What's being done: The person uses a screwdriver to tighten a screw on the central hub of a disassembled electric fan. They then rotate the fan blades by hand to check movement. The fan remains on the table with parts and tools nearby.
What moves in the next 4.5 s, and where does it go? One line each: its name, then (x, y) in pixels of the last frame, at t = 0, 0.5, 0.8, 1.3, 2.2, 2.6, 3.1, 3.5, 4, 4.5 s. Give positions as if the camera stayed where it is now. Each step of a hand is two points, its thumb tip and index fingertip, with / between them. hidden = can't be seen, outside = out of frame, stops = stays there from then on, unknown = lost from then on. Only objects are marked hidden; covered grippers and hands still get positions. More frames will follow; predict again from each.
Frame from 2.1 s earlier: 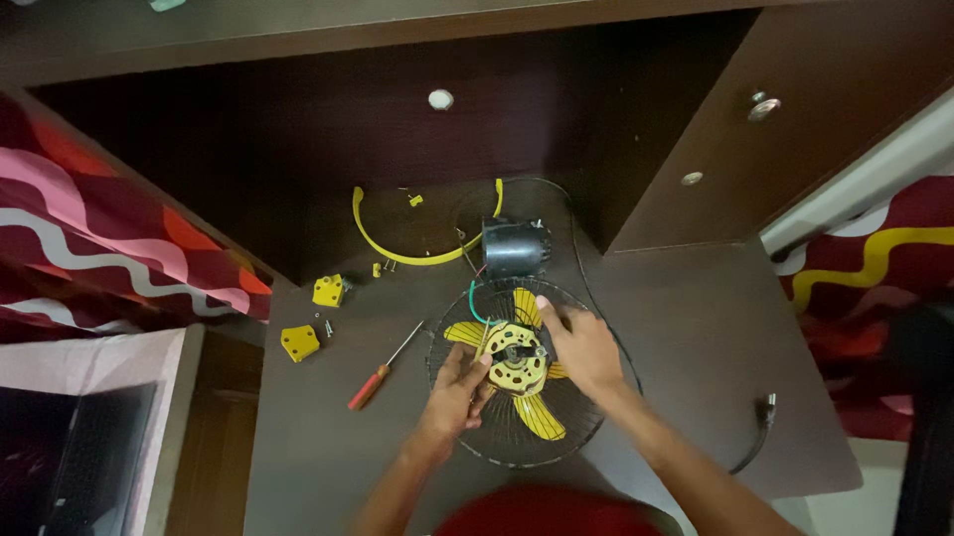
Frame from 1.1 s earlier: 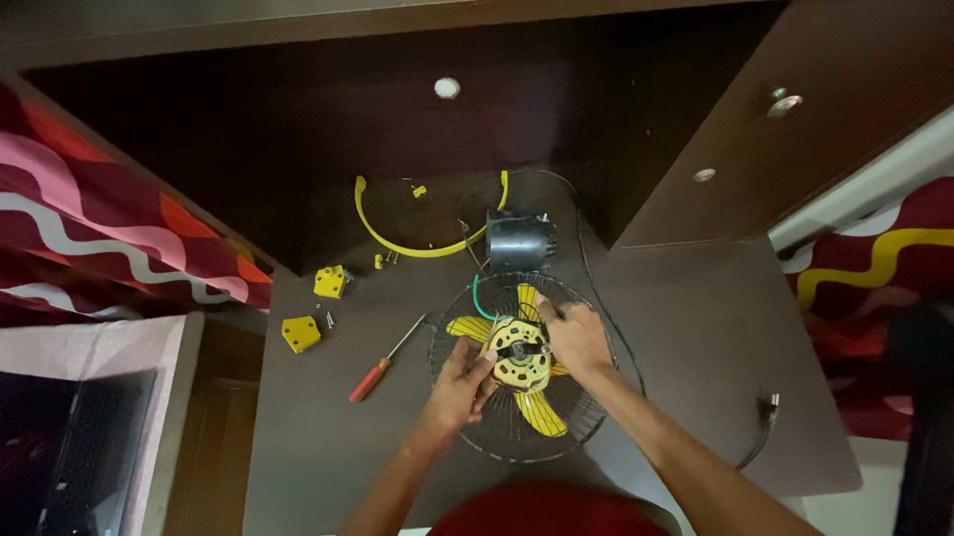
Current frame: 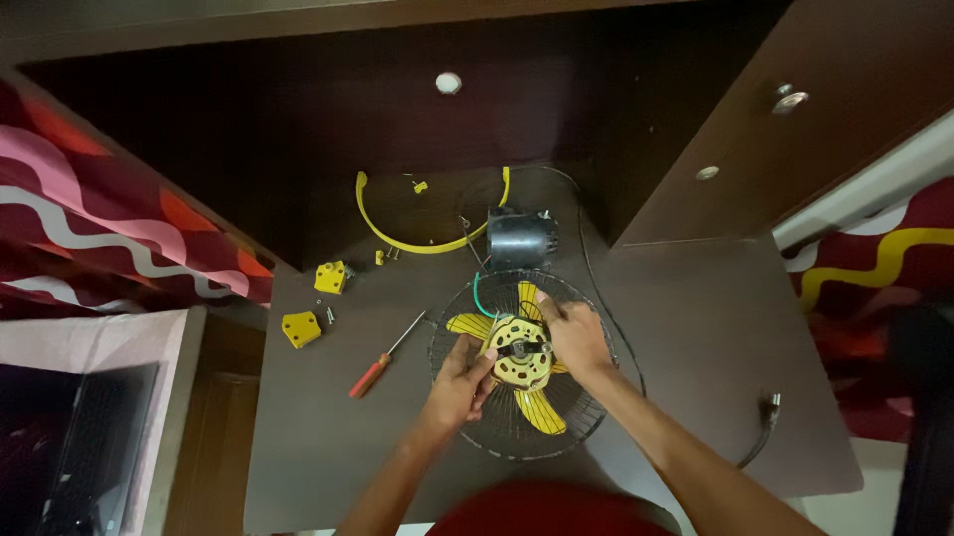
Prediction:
fan with yellow blades, motor and wire guard: (520, 353) (518, 354) (521, 357) (522, 358) (529, 357) (530, 355) (546, 355) (568, 349) (578, 350) (576, 343)
small yellow screwdriver: (487, 338) (486, 339) (490, 344) (486, 360) (491, 315) (488, 335) (491, 358) (492, 344) (553, 295) (570, 293)
black motor cover: (520, 238) (520, 238) (520, 238) (520, 238) (520, 238) (520, 238) (458, 267) (435, 304) (457, 332) (457, 332)
left hand: (494, 351)/(489, 353) (494, 352)/(490, 352) (492, 354)/(489, 359) (489, 375)/(480, 357) (484, 324)/(472, 320) (488, 345)/(485, 339) (492, 368)/(493, 363) (496, 352)/(488, 347) (542, 297)/(546, 289) (558, 286)/(564, 284)
right hand: (540, 295)/(550, 336) (537, 299)/(554, 337) (559, 294)/(555, 332) (537, 380)/(562, 322) (501, 396)/(578, 335) (500, 380)/(575, 315) (547, 392)/(571, 282) (589, 385)/(579, 266) (559, 380)/(611, 307) (551, 351)/(601, 312)

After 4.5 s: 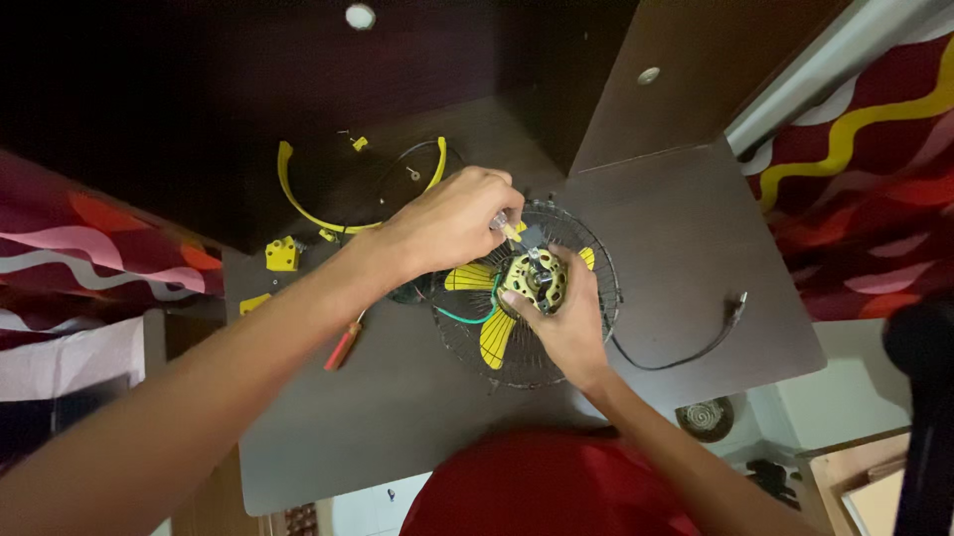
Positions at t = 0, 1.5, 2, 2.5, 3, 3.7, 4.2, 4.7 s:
small yellow screwdriver: (513, 234) (522, 237) (534, 243) (533, 253) (537, 247) (536, 250) hidden hidden
left hand: (499, 228)/(506, 226) (508, 226)/(520, 224) (524, 238)/(534, 240) (536, 238)/(541, 240) (528, 232)/(546, 235) (521, 230)/(539, 235) (523, 232)/(529, 230) (534, 232)/(543, 215)
right hand: (507, 298)/(555, 251) (506, 314)/(550, 254) (508, 315)/(552, 254) (506, 315)/(550, 253) (506, 316)/(549, 258) (500, 306)/(538, 234) (500, 310)/(536, 239) (499, 311)/(524, 250)

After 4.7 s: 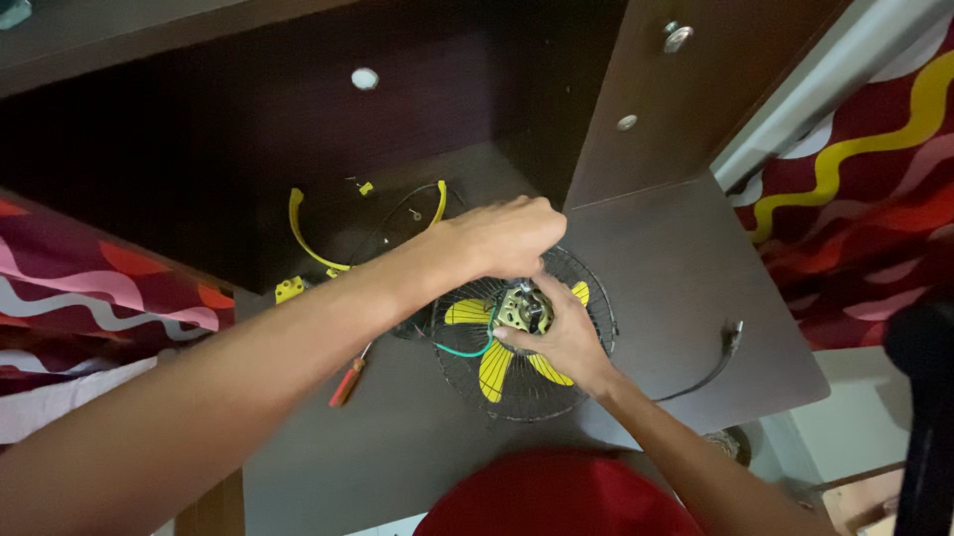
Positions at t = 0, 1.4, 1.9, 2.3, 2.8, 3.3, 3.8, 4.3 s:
left hand: (525, 261)/(534, 245) (521, 263)/(529, 245) (530, 256)/(529, 253) (528, 265)/(521, 237) (515, 265)/(524, 262) (513, 271)/(512, 255) (528, 271)/(524, 252) (526, 257)/(529, 249)

